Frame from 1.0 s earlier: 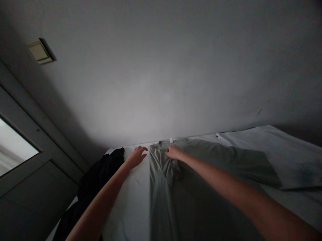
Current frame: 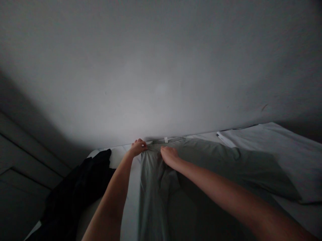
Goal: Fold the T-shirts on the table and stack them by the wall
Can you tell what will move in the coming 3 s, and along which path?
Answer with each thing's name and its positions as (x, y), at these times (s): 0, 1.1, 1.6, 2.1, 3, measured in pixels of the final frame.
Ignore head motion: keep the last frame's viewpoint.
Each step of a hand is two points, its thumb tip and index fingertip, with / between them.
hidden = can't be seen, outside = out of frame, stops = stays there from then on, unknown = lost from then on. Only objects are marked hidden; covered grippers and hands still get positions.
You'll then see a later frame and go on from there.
grey-green T-shirt: (191, 197) (207, 220) outside outside outside
left hand: (146, 148)/(146, 148) (152, 166)/(153, 153) outside unknown
right hand: (164, 151)/(162, 152) (155, 186)/(156, 168) outside unknown

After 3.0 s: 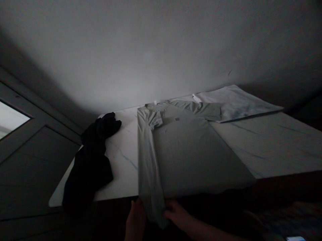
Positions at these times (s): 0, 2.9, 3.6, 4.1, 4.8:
grey-green T-shirt: (180, 146) (174, 136) stops
left hand: (138, 201)/(142, 199) (153, 114)/(152, 109) stops
right hand: (163, 217)/(154, 209) (157, 130)/(160, 136) (151, 133)/(149, 131) (149, 130)/(149, 132) (145, 140)/(146, 133)

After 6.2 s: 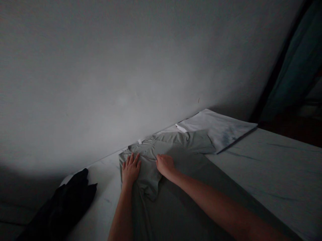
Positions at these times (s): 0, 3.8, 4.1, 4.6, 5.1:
grey-green T-shirt: (176, 193) (161, 188) (161, 185) (161, 188) (161, 189)
left hand: (139, 162)/(138, 154) (152, 164)/(151, 165) (150, 165)/(149, 162) (151, 172)/(143, 172) (150, 176)/(144, 176)
right hand: (159, 159)/(157, 161) (169, 136)/(163, 138) (161, 137)/(158, 137) (156, 139)/(155, 139) (156, 139)/(156, 139)

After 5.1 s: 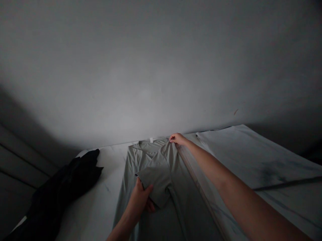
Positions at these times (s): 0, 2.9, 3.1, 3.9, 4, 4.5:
grey-green T-shirt: (161, 199) (160, 197) (157, 196) (157, 193) (158, 194) (159, 189)
left hand: (153, 183)/(147, 178) (130, 146)/(127, 145) unknown
right hand: (169, 142)/(169, 142) (177, 144)/(175, 145) (171, 138)/(172, 136) (171, 136)/(171, 137) (173, 137)/(174, 138) (177, 156)/(177, 152)

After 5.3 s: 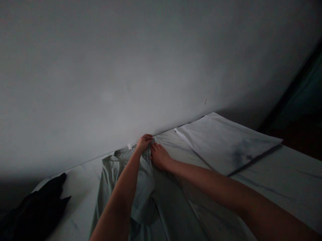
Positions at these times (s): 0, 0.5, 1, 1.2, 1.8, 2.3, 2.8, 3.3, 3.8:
grey-green T-shirt: (143, 202) (141, 209) (142, 210) (142, 208) (140, 207) (139, 208) (141, 219) outside outside
left hand: (151, 141)/(152, 138) (138, 163)/(134, 163) (133, 168)/(132, 169) (133, 168)/(133, 169) (132, 169)/(133, 169) (132, 169)/(132, 169) (132, 168)/(131, 168) (134, 173)/(132, 168) unknown
right hand: (150, 156)/(150, 147) (147, 150)/(147, 142) (148, 149)/(148, 141) (151, 145)/(152, 139) (151, 141)/(149, 142) (149, 140)/(147, 140) (147, 156)/(149, 146) outside unknown

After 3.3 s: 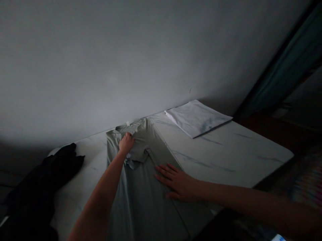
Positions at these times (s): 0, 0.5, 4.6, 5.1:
grey-green T-shirt: (143, 174) (150, 189) (142, 160) (141, 162)
left hand: (133, 138)/(131, 136) outside/(152, 233) (150, 122)/(151, 118) (138, 124)/(137, 124)
right hand: (165, 199)/(154, 176) outside unknown

